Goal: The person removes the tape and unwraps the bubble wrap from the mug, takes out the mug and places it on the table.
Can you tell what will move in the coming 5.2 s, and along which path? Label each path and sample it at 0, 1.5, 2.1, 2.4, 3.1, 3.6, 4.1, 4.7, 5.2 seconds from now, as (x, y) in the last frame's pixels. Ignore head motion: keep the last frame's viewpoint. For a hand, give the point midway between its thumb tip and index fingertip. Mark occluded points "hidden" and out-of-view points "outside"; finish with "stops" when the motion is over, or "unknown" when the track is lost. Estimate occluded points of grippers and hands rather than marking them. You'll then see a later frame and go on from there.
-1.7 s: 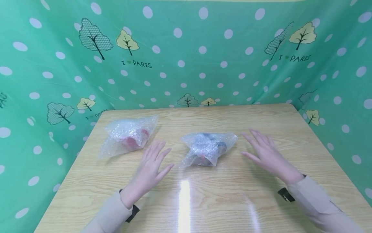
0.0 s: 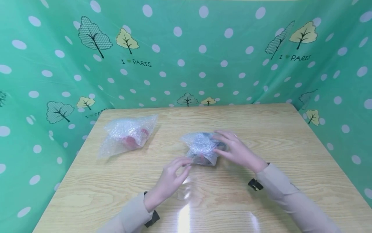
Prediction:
left hand: (190, 167) (198, 164) stops

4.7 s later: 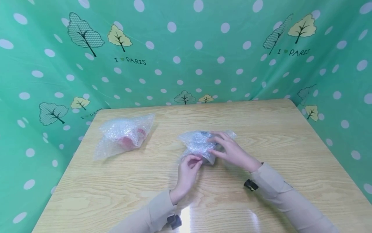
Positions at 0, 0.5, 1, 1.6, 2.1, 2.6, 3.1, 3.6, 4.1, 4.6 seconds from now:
pink tape strip: (200, 157) (200, 156) (199, 156) (198, 155) (196, 152) (194, 151) (199, 156) hidden hidden hidden
left hand: (200, 162) (198, 162) (198, 163) (196, 159) (194, 153) (193, 153) (192, 153) (193, 152) (195, 152) (198, 151)

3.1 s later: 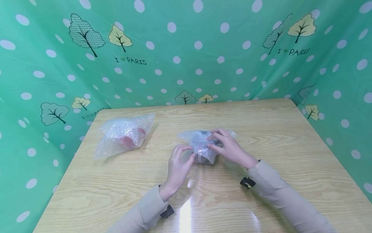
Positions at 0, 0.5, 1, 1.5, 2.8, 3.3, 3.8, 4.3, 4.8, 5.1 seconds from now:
clear bubble wrap sheet: (203, 144) (203, 144) (203, 144) (203, 143) (204, 142) (204, 140) (205, 138) (206, 136) stops
pink tape strip: (199, 155) hidden hidden hidden (204, 115) (203, 110) (203, 104) (203, 100) (204, 96) (203, 94)
right hand: (205, 144) (206, 143) (207, 142) (207, 140) (207, 136) (208, 131) (209, 125) (209, 120) (210, 115) (209, 114)

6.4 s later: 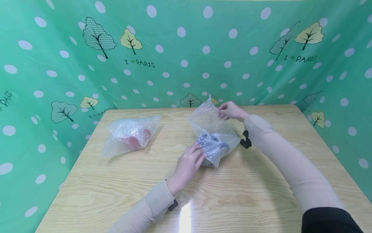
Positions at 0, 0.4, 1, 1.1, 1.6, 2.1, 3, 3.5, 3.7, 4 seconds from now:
right hand: (216, 112) (216, 112) (217, 111) (218, 111) (219, 115) (220, 120) (217, 135) (214, 141) (213, 142) (212, 143)

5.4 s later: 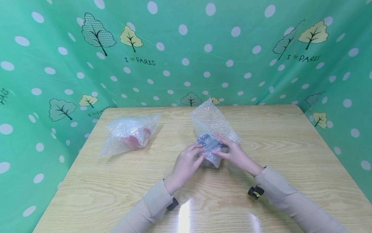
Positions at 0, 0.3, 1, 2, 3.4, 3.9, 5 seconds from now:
clear bubble wrap sheet: (212, 135) (213, 135) (212, 135) (211, 136) (206, 138) (204, 138) (200, 139)
left hand: (204, 154) (204, 152) (201, 149) (193, 144) (178, 140) (173, 140) (165, 142)

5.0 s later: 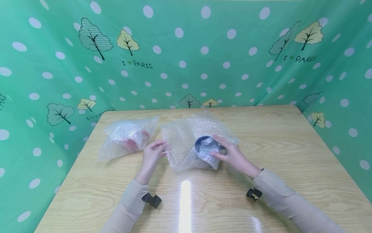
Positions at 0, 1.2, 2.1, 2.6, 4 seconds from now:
left hand: (163, 144) (161, 146) (154, 143) (158, 141) (188, 151)

